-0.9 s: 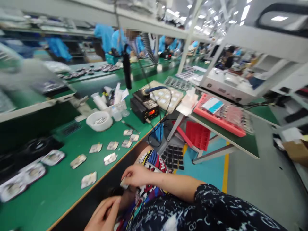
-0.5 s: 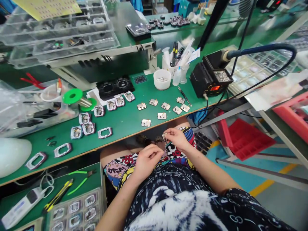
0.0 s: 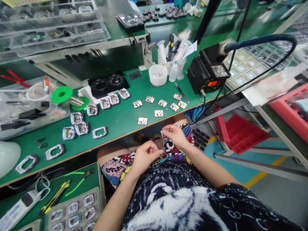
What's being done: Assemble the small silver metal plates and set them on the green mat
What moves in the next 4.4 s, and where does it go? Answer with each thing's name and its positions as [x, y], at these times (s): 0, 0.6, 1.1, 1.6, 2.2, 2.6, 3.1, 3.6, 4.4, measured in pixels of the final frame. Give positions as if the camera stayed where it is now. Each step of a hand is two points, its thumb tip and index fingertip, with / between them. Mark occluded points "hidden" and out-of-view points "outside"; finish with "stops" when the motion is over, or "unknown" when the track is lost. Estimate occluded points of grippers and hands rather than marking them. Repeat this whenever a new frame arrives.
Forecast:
small silver metal plate: [163, 133] [160, 137] [157, 140] [159, 141] [162, 134] [161, 136] [160, 136] [158, 137] [155, 140]
left hand: [163, 150]/[157, 153] [158, 144]/[155, 146] [154, 142]/[156, 142] [153, 143]/[154, 146] [157, 149]/[158, 152] [163, 155]/[164, 158] [164, 159]/[165, 163] [156, 145]/[157, 146] [154, 146]/[155, 149]
right hand: [162, 133]/[162, 130] [159, 136]/[159, 134] [157, 139]/[155, 136] [158, 141]/[156, 138] [161, 134]/[160, 131] [160, 135]/[159, 133] [159, 135]/[158, 132] [159, 136]/[157, 134] [157, 138]/[155, 137]

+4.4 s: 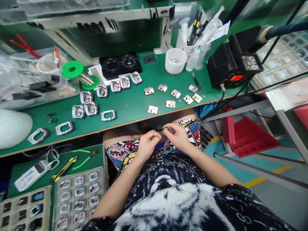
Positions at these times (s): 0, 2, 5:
small silver metal plate: [163, 132] [136, 129] [167, 137]
left hand: [161, 137]/[161, 140] [156, 131]/[153, 135] unknown
right hand: [165, 130]/[163, 129] [139, 126]/[133, 124] [168, 137]/[169, 136]

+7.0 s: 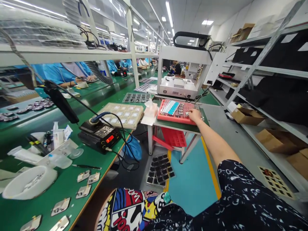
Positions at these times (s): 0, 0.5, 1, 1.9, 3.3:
small silver metal plate: [60, 225] [60, 225] [60, 225] outside outside
right hand: [187, 111]/[189, 111] [191, 112]/[189, 112] [153, 147]/[150, 146] outside outside

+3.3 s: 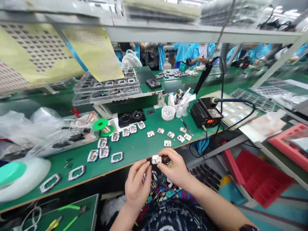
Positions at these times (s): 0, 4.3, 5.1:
small silver metal plate: hidden [164, 189] [144, 194]
small silver metal plate: [156, 159] [142, 145] [142, 145]
left hand: [149, 171]/[151, 165] [154, 176]/[158, 179] [142, 195]/[142, 192]
right hand: [161, 163]/[158, 157] [160, 183]/[163, 186] [145, 189]/[146, 185]

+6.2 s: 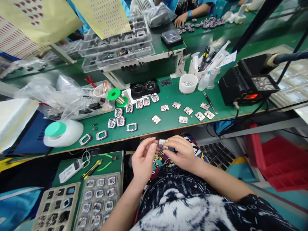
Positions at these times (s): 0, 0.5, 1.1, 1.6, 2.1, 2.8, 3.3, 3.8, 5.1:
small silver metal plate: [162, 144] [161, 145] [157, 155] [158, 150] [158, 153] [157, 149] [159, 151] [158, 156] [156, 155]
left hand: [155, 146]/[155, 140] [160, 152]/[160, 149] [152, 163]/[155, 164] [147, 166]/[149, 168] [91, 126]/[94, 126] [124, 141]/[125, 139] [156, 153]/[159, 152] [155, 154]/[157, 157] [153, 154]/[155, 155]
right hand: [164, 150]/[162, 147] [163, 151]/[161, 149] [161, 157]/[158, 155] [162, 154]/[160, 152] [162, 155]/[160, 153] [161, 151]/[158, 149] [161, 152]/[157, 150] [161, 157]/[158, 156] [157, 158]/[156, 157]

